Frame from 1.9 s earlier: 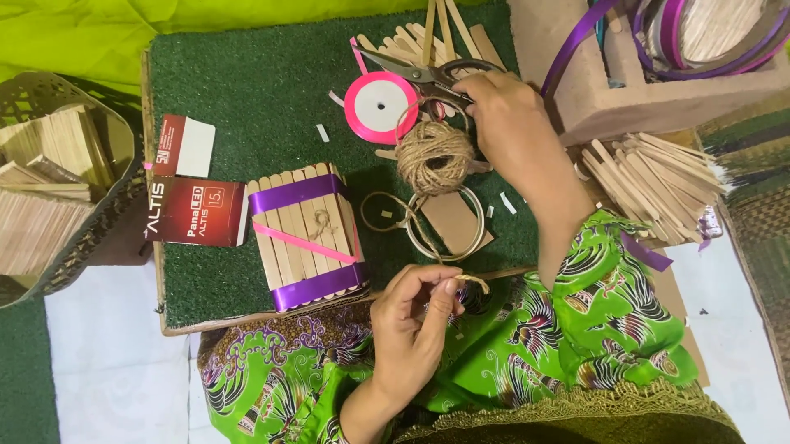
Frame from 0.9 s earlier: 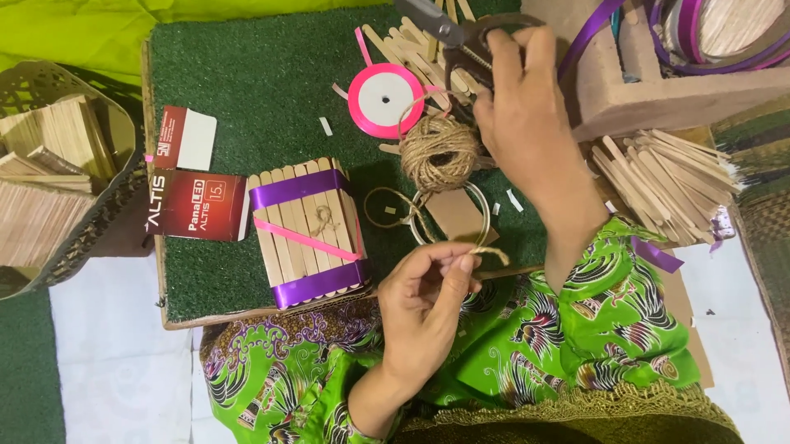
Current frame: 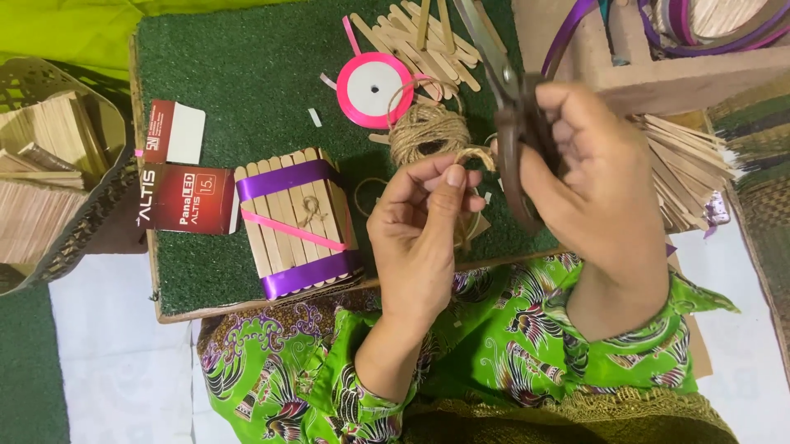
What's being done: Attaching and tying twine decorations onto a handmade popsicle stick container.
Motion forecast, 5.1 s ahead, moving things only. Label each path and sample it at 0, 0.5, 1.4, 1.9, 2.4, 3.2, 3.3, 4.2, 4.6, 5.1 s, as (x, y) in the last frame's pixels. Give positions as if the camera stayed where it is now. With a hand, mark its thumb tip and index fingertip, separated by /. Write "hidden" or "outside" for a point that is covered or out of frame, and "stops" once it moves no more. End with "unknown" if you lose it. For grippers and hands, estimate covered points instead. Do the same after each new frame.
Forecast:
dark-handled scissors: (513, 109) (542, 160) (552, 243) (552, 322) (556, 321) (533, 323) (533, 323) (520, 324) (517, 323) (512, 321)
short piece of jute twine: (472, 153) (473, 197) (469, 266) (458, 281) (461, 297) (470, 312) (472, 312) (474, 314) (473, 314) (469, 309)
left hand: (457, 178)/(461, 159) (469, 227)/(466, 213) (473, 288)/(483, 254) (458, 304)/(471, 268) (453, 319)/(474, 283) (457, 336)/(486, 297) (456, 341)/(487, 299) (451, 346)/(490, 300) (452, 346)/(487, 301) (448, 342)/(477, 296)
right hand: (510, 147)/(508, 105) (502, 223)/(511, 180) (524, 288)/(528, 238) (549, 362)/(556, 324) (558, 361)/(561, 321) (548, 366)/(531, 320) (543, 368)/(529, 323) (526, 367)/(508, 319) (522, 366)/(504, 315) (517, 365)/(517, 324)

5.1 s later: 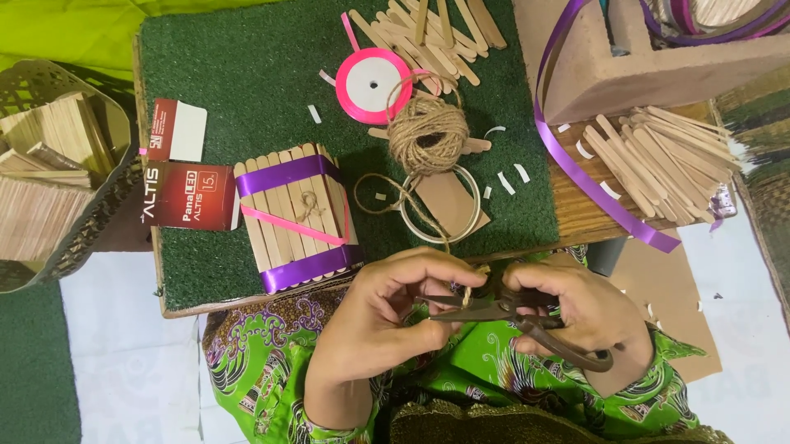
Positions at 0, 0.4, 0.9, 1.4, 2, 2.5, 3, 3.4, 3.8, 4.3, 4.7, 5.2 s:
dark-handled scissors: (513, 311) (508, 308) (513, 315) (509, 323) (511, 329) (503, 335) (497, 332) (528, 290) (478, 146) (438, 111) (445, 95) outside
ball of jute twine: (427, 136) (427, 136) (427, 136) (427, 136) (427, 136) (427, 136) (427, 136) (427, 136) (427, 136) (418, 121) (424, 100) outside
short piece of jute twine: (467, 297) (462, 298) (463, 305) (466, 317) (469, 323) (465, 326) (465, 308) (465, 294) (462, 238) (457, 204) (449, 183) (464, 84)
left hand: (446, 330)/(475, 283) (448, 330)/(470, 292) (451, 334)/(474, 294) (448, 347)/(477, 310) (450, 354)/(483, 317) (448, 354)/(482, 318) (460, 353)/(479, 318) (462, 308)/(457, 245) (462, 245)/(439, 201) (456, 205)/(440, 167) (451, 182)/(433, 151) (483, 92)/(463, 61)
right hand: (518, 355)/(518, 314) (511, 354)/(508, 306) (514, 361)/(515, 321) (514, 371)/(509, 329) (503, 376)/(507, 332) (501, 405)/(480, 324) (484, 374)/(497, 335) (501, 319)/(506, 289) (459, 183)/(486, 158) (469, 137)/(467, 117) (465, 135)/(477, 92) (511, 19)/outside

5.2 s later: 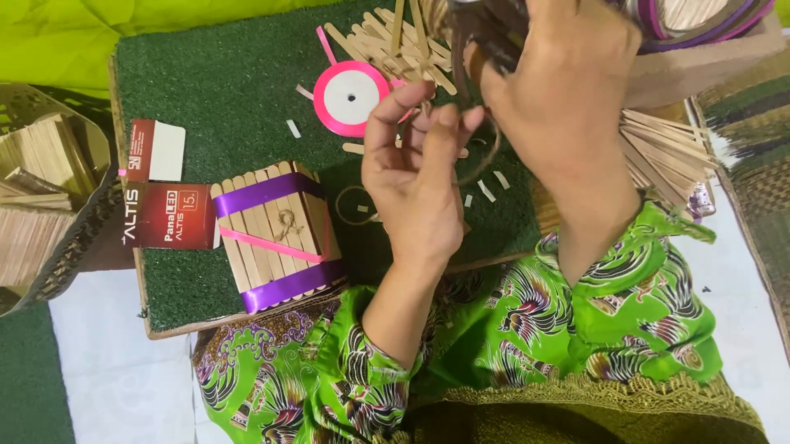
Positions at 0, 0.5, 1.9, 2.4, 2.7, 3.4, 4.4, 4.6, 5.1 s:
dark-handled scissors: (481, 19) (483, 32) (466, 63) (430, 125) (427, 132) (432, 140) (436, 158) stops
ball of jute twine: (442, 17) hidden (440, 87) (452, 86) stops
short piece of jute twine: (428, 109) (425, 71) (439, 167) (431, 207) (429, 236) hidden (446, 290) (446, 300) (446, 325)
left hand: (447, 117)/(427, 86) (427, 86)/(408, 57) (438, 178)/(423, 156) (433, 214)/(411, 189) (429, 241)/(417, 221) (413, 249)/(429, 225) (437, 306)/(413, 257) (435, 315)/(406, 268) (435, 340)/(413, 291)
right hand: (475, 42)/outside (470, 26)/outside (465, 116)/(497, 78) (454, 153)/(462, 113) (442, 159)/(447, 128) (440, 163)/(447, 138) (459, 293)/(455, 280) (457, 305)/(450, 284) (461, 335)/(455, 324)

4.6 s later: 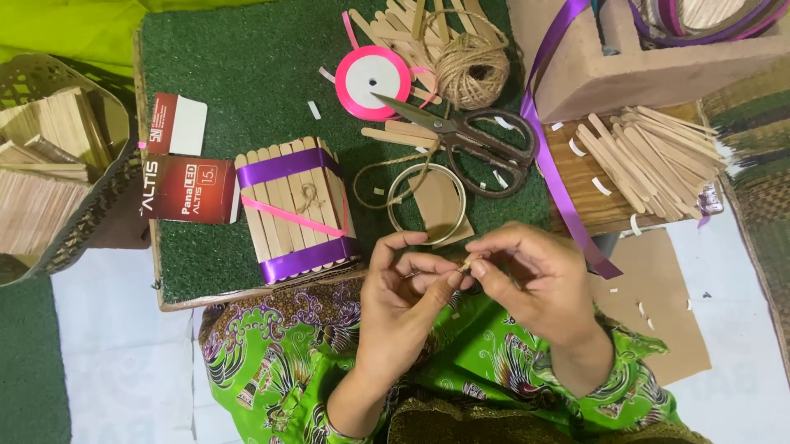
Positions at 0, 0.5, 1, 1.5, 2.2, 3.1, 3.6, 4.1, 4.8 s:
short piece of jute twine: (465, 266) (465, 290) (462, 302) (459, 303) (457, 308) (453, 314) (450, 310) (449, 307) (444, 308)
left hand: (453, 282)/(426, 237) (454, 305)/(432, 259) (453, 313)/(416, 259) (451, 319)/(402, 262) (459, 323)/(451, 306) (455, 337)/(452, 322) (448, 326)/(449, 318) (449, 324)/(450, 311) (446, 328)/(444, 311)
right hand: (476, 271)/(471, 250) (480, 300)/(475, 288) (472, 310)/(466, 304) (466, 310)/(464, 305) (468, 313)/(459, 308) (463, 318)/(460, 317) (461, 314)/(458, 317) (463, 316)/(461, 314) (457, 322)/(452, 308)

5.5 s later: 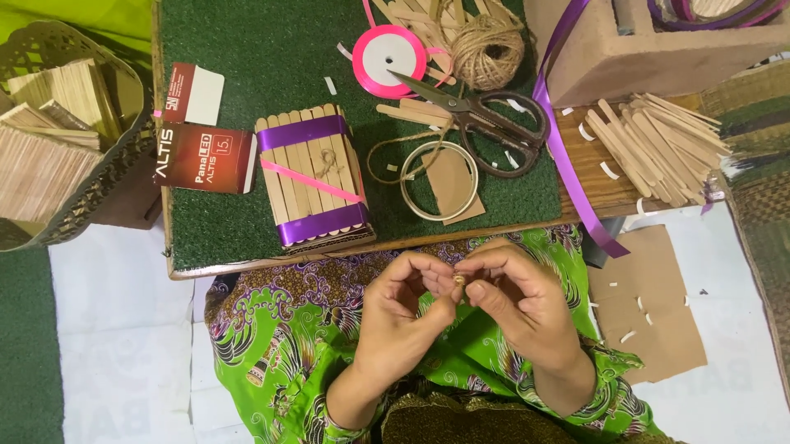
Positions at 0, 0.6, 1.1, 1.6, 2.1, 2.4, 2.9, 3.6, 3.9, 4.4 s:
short piece of jute twine: (459, 281) (457, 280) (459, 284) (462, 287) (462, 292) (461, 301) (458, 306) (458, 298) (460, 301) (460, 310)
left hand: (453, 302)/(452, 276) (450, 294)/(441, 267) (453, 294)/(449, 283) (459, 300)/(457, 282) (458, 300)/(453, 288) (452, 308)/(443, 294) (444, 308)/(423, 280) (441, 303)/(420, 275) (446, 313)/(443, 283) (433, 296)/(444, 289)
right hand: (470, 289)/(461, 269) (473, 286)/(463, 279) (473, 292)/(466, 285) (478, 290)/(467, 282) (475, 298)/(469, 291) (478, 308)/(467, 294) (477, 320)/(464, 298) (476, 314)/(481, 292) (481, 311)/(484, 290) (482, 316)/(489, 295)

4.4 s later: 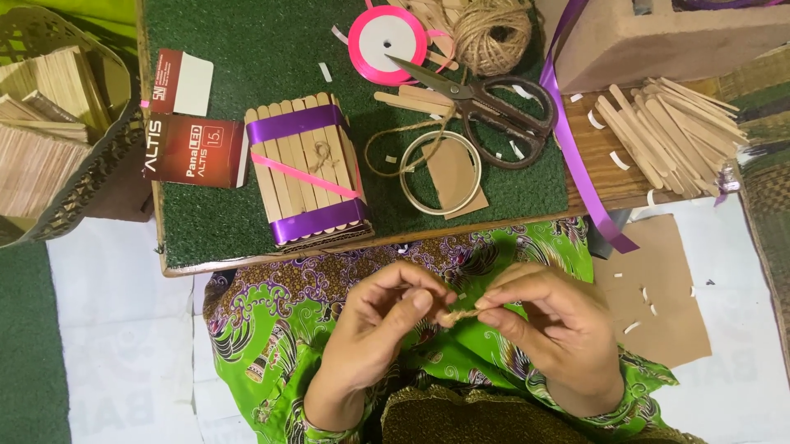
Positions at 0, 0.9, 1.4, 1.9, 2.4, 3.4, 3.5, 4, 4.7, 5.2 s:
short piece of jute twine: (460, 316) (461, 336) (462, 332) (460, 331) (457, 330) (462, 323) (463, 322) (466, 305) (461, 285) (450, 269)
left hand: (431, 301)/(443, 293) (442, 336)/(443, 285) (443, 343)/(437, 288) (445, 335)/(420, 287) (442, 342)/(418, 291) (444, 333)/(418, 295) (449, 328)/(425, 302) (455, 313)/(431, 279) (452, 298)/(453, 283) (448, 284)/(445, 268)
right hand: (483, 322)/(490, 301) (482, 344)/(485, 335) (477, 348)/(481, 337) (475, 339)/(476, 324) (478, 342)/(469, 318) (472, 316)/(463, 300) (474, 312)/(464, 294) (478, 297)/(471, 267) (466, 278)/(463, 233) (456, 262)/(461, 235)

